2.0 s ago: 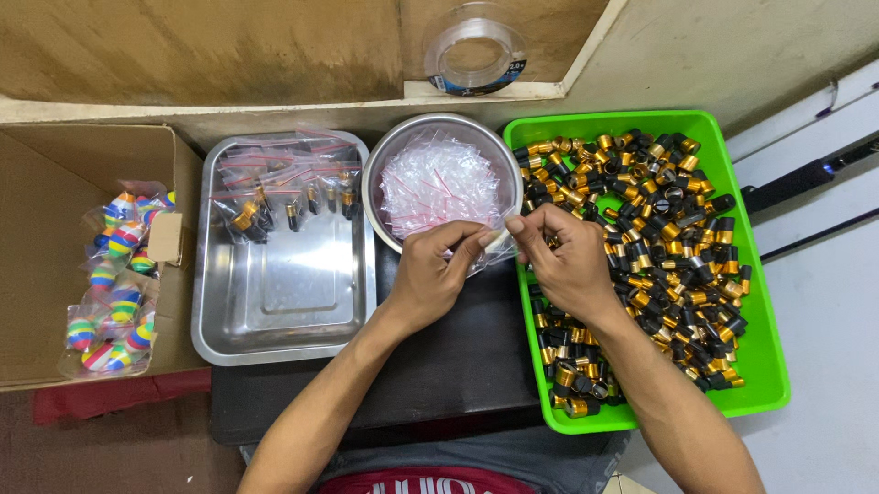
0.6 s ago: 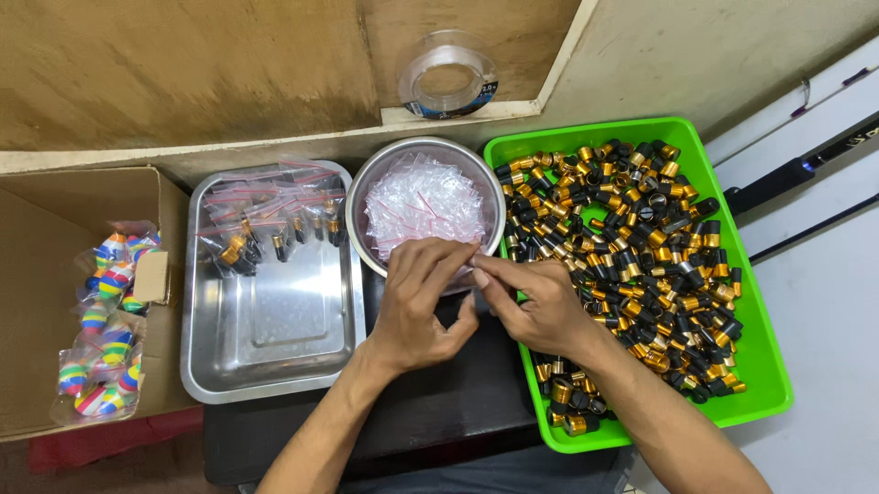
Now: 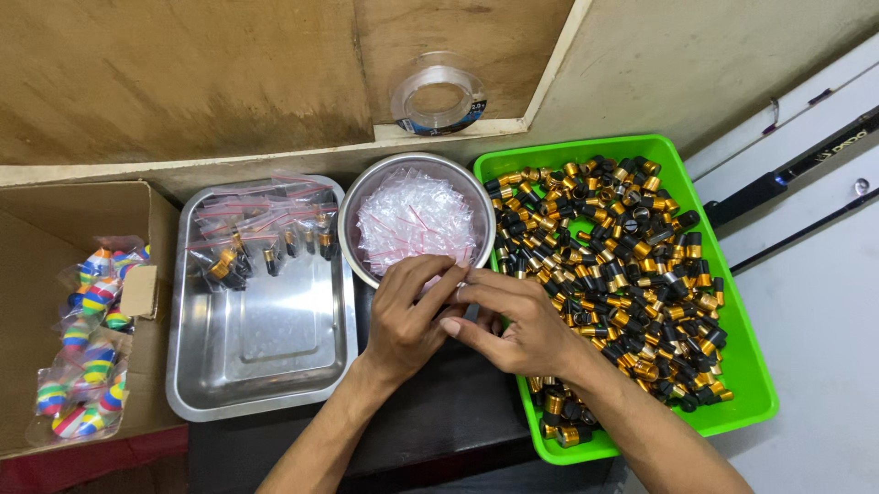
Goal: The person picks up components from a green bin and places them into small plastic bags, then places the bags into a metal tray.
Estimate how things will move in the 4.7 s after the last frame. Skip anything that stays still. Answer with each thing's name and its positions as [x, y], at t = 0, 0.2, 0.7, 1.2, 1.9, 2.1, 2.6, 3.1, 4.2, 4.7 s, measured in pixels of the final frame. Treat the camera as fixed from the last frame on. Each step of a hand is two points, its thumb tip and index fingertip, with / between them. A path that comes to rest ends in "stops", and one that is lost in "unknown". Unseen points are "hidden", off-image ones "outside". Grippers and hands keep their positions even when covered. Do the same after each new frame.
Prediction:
black and gold cap component: hidden hidden hidden hidden [609, 250] [554, 240] [464, 263] [441, 316] [464, 300] [459, 292]
left hand: [470, 291]/[466, 265] [477, 298]/[468, 262] [480, 296]/[461, 257] [459, 288]/[463, 257] [445, 282]/[473, 267] [442, 279]/[481, 277] [439, 276]/[478, 287] [439, 279]/[478, 292] [458, 283]/[462, 270] [455, 281]/[458, 270]
right hand: [445, 321]/[445, 308] [452, 317]/[452, 294] [516, 262]/[501, 250] [651, 250]/[650, 236] [611, 254]/[608, 235] [554, 246]/[552, 220] [478, 269]/[485, 241] [469, 289]/[463, 279] [484, 284]/[477, 279] [487, 278]/[482, 262]

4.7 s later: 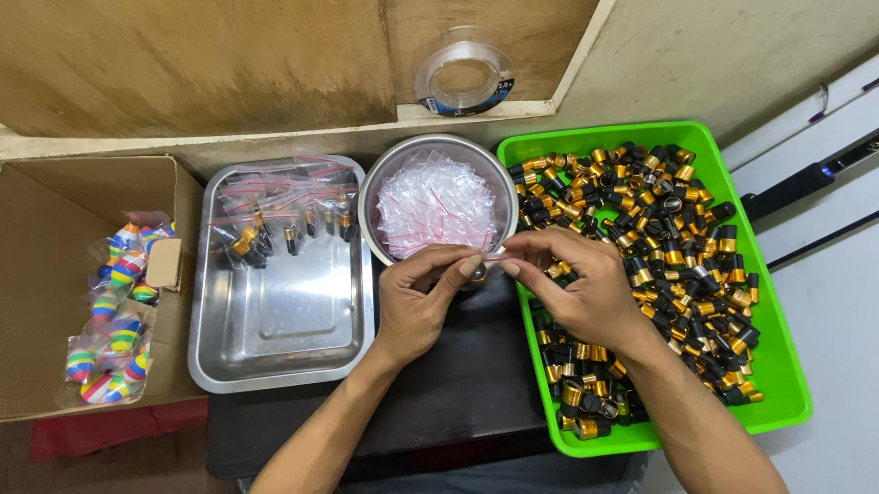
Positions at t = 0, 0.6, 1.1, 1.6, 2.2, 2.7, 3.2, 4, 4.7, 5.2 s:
small clear zip bag: [482, 268] [483, 270] [482, 277] [484, 280] [476, 291] [471, 287] [477, 264] [260, 244] [236, 258] [237, 257]
black and gold cap component: [478, 273] [479, 274] [481, 284] [483, 288] [469, 302] [464, 299] [471, 279] [263, 258] [241, 274] hidden
left hand: [474, 262]/[478, 250] [478, 265]/[477, 255] [480, 267]/[483, 260] [478, 266]/[484, 261] [461, 265]/[471, 261] [464, 266]/[472, 261] [481, 297]/[462, 271] [535, 324]/[526, 317] [543, 322]/[546, 305] [540, 327]/[540, 310]
right hand: [507, 259]/[503, 242] [501, 264]/[494, 254] [494, 267]/[488, 265] [490, 271]/[486, 269] [492, 270]/[498, 272] [488, 269]/[485, 269] [508, 251]/[503, 238] [266, 237]/[265, 234] [248, 247]/[240, 236] [247, 291]/[247, 284]

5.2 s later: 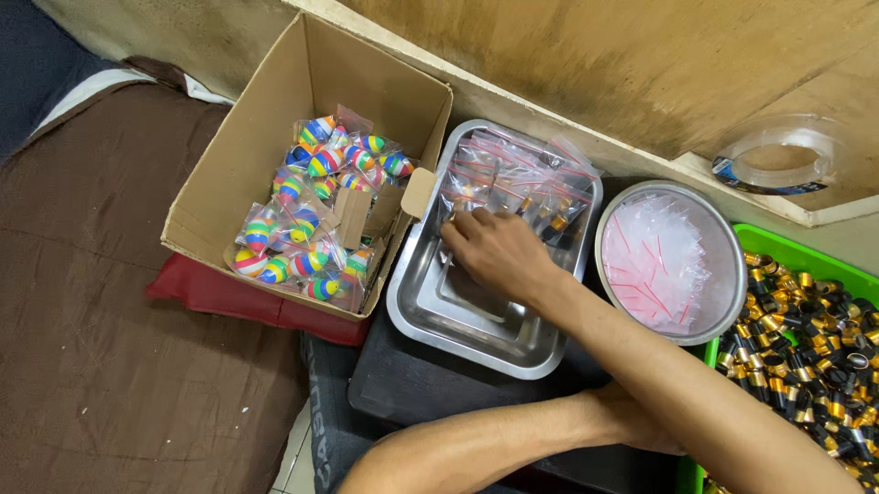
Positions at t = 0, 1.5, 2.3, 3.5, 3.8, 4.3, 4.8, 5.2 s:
small clear zip bag: hidden hidden hidden [737, 341] [741, 342] [748, 353] [749, 358] [758, 364]
left hand: [716, 418]/[715, 400] [746, 382]/[752, 359] [707, 332]/[698, 273] [735, 351]/[756, 320] [739, 356]/[757, 322] [748, 368]/[764, 334] [745, 367]/[767, 334] [765, 376]/[775, 341]
right hand: [452, 244]/[455, 237] [693, 260]/[694, 246] [677, 275]/[670, 263] [753, 346]/[742, 335] [757, 347]/[753, 339] [765, 354]/[762, 363] [767, 357]/[762, 361] [851, 383]/[789, 346]

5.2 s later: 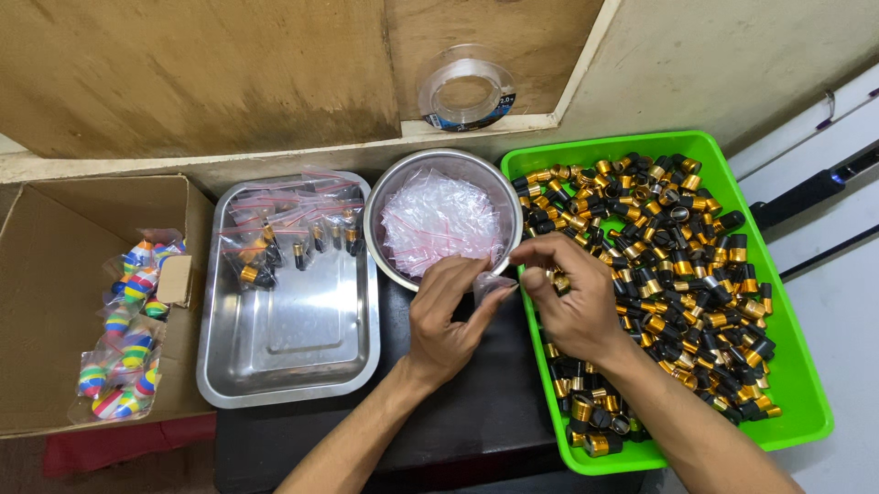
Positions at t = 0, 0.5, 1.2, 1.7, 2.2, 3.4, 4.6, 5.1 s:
slim black and gold cap component: hidden hidden hidden hidden hidden hidden [595, 217] [513, 258]
right hand: [532, 267]/[510, 254] [503, 276]/[497, 254] [491, 285]/[492, 277] [490, 283]/[496, 287] [489, 283]/[500, 287] [634, 210]/[639, 199] [604, 220]/[592, 218] [521, 262]/[529, 239]

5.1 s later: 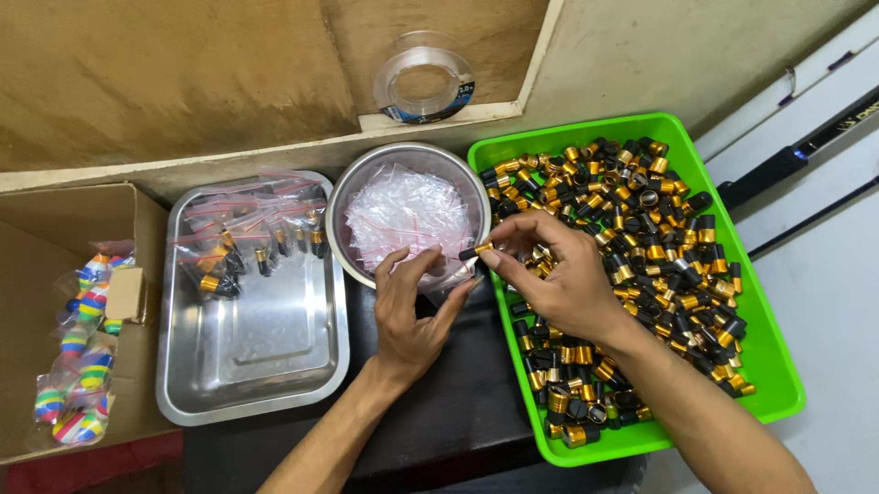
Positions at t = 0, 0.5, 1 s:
slim black and gold cap component: [477, 251] [457, 275] [450, 287]
left hand: [471, 283]/[440, 249] [469, 280]/[445, 277] [478, 294]/[444, 270]
right hand: [485, 254]/[492, 231] [471, 271]/[468, 260] [474, 274]/[463, 271]

